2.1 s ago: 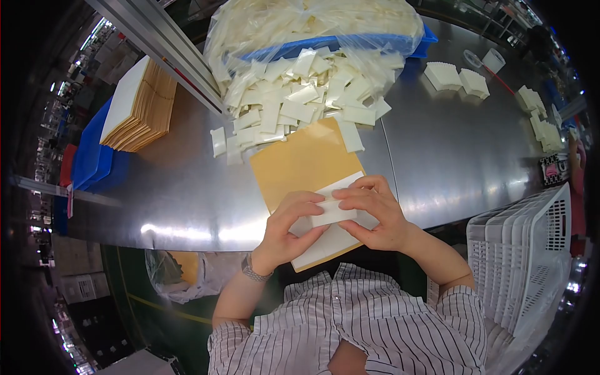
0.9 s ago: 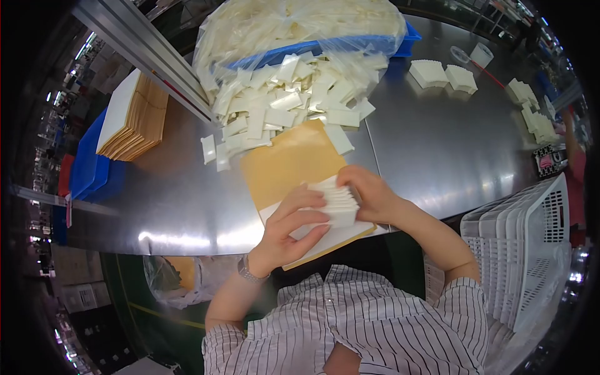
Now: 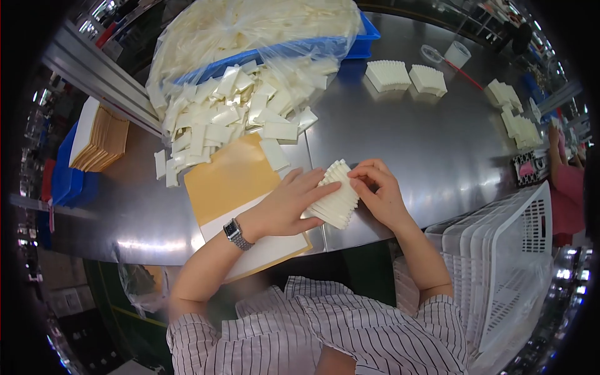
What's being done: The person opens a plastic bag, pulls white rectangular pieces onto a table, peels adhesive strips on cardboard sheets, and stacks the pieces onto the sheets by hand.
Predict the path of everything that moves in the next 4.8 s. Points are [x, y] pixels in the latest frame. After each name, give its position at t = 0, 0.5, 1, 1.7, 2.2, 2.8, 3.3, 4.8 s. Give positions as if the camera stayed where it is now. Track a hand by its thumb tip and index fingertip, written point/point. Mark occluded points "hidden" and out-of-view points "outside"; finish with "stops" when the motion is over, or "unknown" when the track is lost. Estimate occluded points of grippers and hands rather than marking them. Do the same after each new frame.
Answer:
stack of white rectangular pieces: [336, 194] [333, 195] [335, 193] [336, 194] [343, 189] [440, 110] [439, 110] [434, 114]
yellow adhesive backing sheet: [244, 204] [244, 204] [244, 204] [244, 204] [244, 204] [237, 214] [225, 244] [252, 216]
left hand: [321, 220]/[339, 182] [318, 223]/[335, 187] [319, 223]/[333, 188] [319, 225]/[334, 187] [325, 224]/[333, 181] [242, 255]/[231, 229] [224, 266]/[218, 241] [238, 186]/[236, 167]
right hand: [355, 182]/[351, 175] [351, 186]/[348, 176] [346, 190]/[351, 176] [343, 191]/[347, 177] [337, 221]/[354, 171] [429, 118]/[461, 105] [431, 115]/[466, 108] [308, 156]/[294, 158]

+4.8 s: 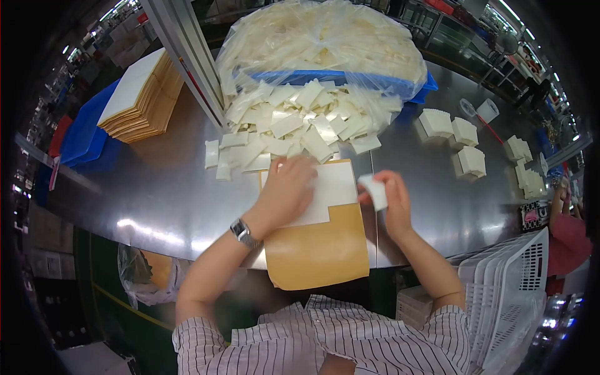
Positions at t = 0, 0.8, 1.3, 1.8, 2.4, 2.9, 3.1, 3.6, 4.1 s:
cream plastic piece: hidden [293, 208] [310, 251] hidden hidden hidden hidden hidden hidden
white adhesive strip: [373, 191] [361, 210] [340, 216] [311, 252] [309, 251] [311, 250] stops
white adhesive strip: hidden hidden hidden hidden hidden hidden [341, 195] [341, 196] [382, 183]
left hand: [310, 195]/[314, 176] [290, 220]/[286, 210] [308, 264]/[304, 236] [305, 264]/[304, 231] [305, 264]/[303, 232] [302, 266]/[306, 240] [303, 266]/[312, 244] [304, 263]/[314, 244] [296, 241]/[291, 215]
right hand: [391, 180]/[373, 179] [344, 229]/[358, 214] [346, 227]/[345, 216] [320, 260]/[316, 242] [319, 260]/[313, 243] [329, 261]/[324, 234] [330, 260]/[325, 241] [337, 215]/[331, 200] [394, 169]/[381, 162]

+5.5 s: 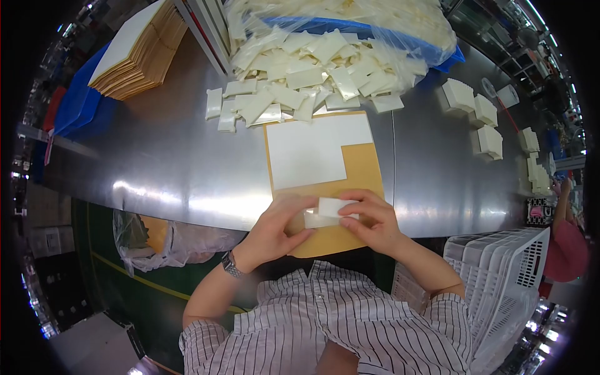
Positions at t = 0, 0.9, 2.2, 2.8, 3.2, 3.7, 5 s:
cream plastic piece: hidden hidden hidden [237, 158] [294, 207] [328, 213] hidden
white adhesive strip: [337, 208] [323, 218] [328, 213] [328, 213] [328, 213] hidden hidden
white adhesive strip: [355, 136] [355, 136] [407, 122] [378, 177] [368, 179] [363, 176] [328, 214]
left hand: [310, 231]/[315, 198] [310, 232]/[313, 215] [288, 187]/[285, 162] [237, 162]/[225, 140] [284, 223]/[285, 212] [319, 230]/[325, 217] [315, 228]/[316, 215]
right hand: [343, 223]/[341, 214] [331, 228]/[328, 222] [422, 109]/[409, 103] [374, 183]/[381, 161] [357, 197]/[373, 182] [359, 193]/[363, 177] [336, 226]/[333, 206]

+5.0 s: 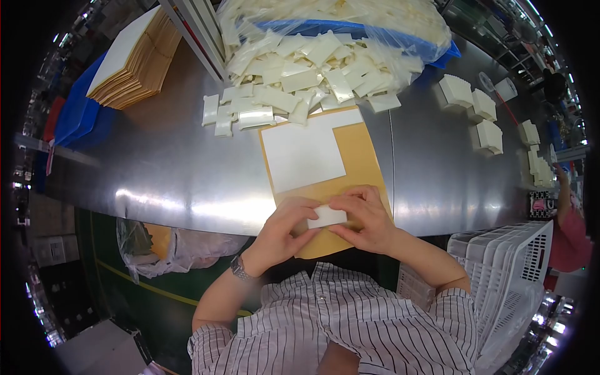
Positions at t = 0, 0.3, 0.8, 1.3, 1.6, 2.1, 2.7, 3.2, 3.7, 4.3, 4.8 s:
cream plastic piece: [256, 117] [256, 117] [256, 117] [258, 116] [242, 133] [221, 186] [337, 216] [328, 218] [319, 221] hidden hidden
white adhesive strip: hidden [328, 170] [349, 170] [371, 171] [381, 177] [372, 180] [367, 169] [365, 172] [342, 213] [329, 219] [329, 218]
left hand: [315, 231]/[315, 217] [316, 232]/[323, 217] [317, 232]/[328, 222] [244, 129]/[253, 107] [232, 147]/[232, 127] [214, 185]/[205, 168] [335, 217]/[344, 203] [318, 236]/[319, 205] [319, 232]/[321, 202] [319, 233]/[315, 194] [318, 234]/[318, 216]
right hand: [336, 228]/[332, 208] [346, 222]/[345, 197] [331, 158]/[324, 139] [372, 180]/[373, 158] [380, 189]/[394, 153] [362, 197]/[381, 188] [365, 191]/[374, 184] [364, 189]/[368, 173] [353, 223]/[354, 208] [341, 230]/[338, 218] [343, 229]/[342, 209]

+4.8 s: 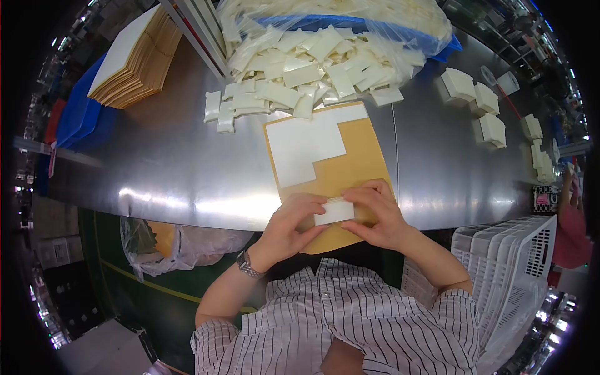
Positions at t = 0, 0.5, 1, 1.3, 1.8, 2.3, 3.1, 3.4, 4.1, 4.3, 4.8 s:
cream plastic piece: [226, 118] [226, 118] [226, 118] [224, 117] [234, 165] [340, 214] hidden hidden hidden hidden hidden
white adhesive strip: [328, 150] [328, 150] [388, 114] [381, 168] [386, 180] [383, 179] [339, 216] stops
left hand: [323, 228]/[323, 210] [324, 227]/[336, 214] [317, 218]/[318, 194] [227, 129]/[215, 124] [234, 171]/[236, 161] [326, 231]/[337, 218] unknown
right hand: [347, 223]/[347, 202] [340, 185]/[334, 161] [400, 105]/[393, 96] [394, 162]/[387, 150] [381, 184]/[392, 154] [369, 195]/[389, 180] [347, 226]/[353, 209] [345, 223]/[350, 208] [345, 224]/[349, 214] [343, 225]/[347, 211] [351, 222]/[358, 187]

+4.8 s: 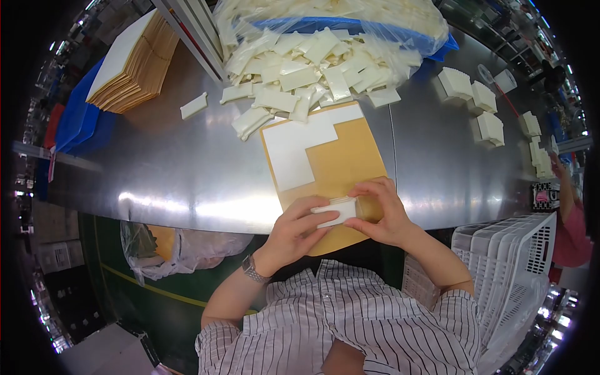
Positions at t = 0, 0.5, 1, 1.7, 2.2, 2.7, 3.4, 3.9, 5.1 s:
cream plastic piece: [248, 118] [248, 118] [248, 118] [272, 178] [342, 215] [337, 217] hidden hidden hidden
white adhesive strip: [320, 135] [321, 136] [384, 142] [389, 186] [380, 180] [364, 204] [338, 216] stops
left hand: [325, 229]/[335, 214] [328, 228]/[343, 216] [276, 164]/[266, 143] [257, 178]/[258, 168] [329, 219]/[334, 205] [329, 232]/[323, 203] [328, 230]/[323, 203] [327, 228]/[330, 212] [298, 198]/[291, 166]
right hand: [350, 223]/[356, 189] [316, 146]/[313, 127] [395, 130]/[386, 121] [381, 188]/[394, 175] [371, 196]/[385, 186] [366, 214]/[371, 198] [345, 229]/[344, 217] [354, 224]/[361, 192] [362, 120]/[347, 109]

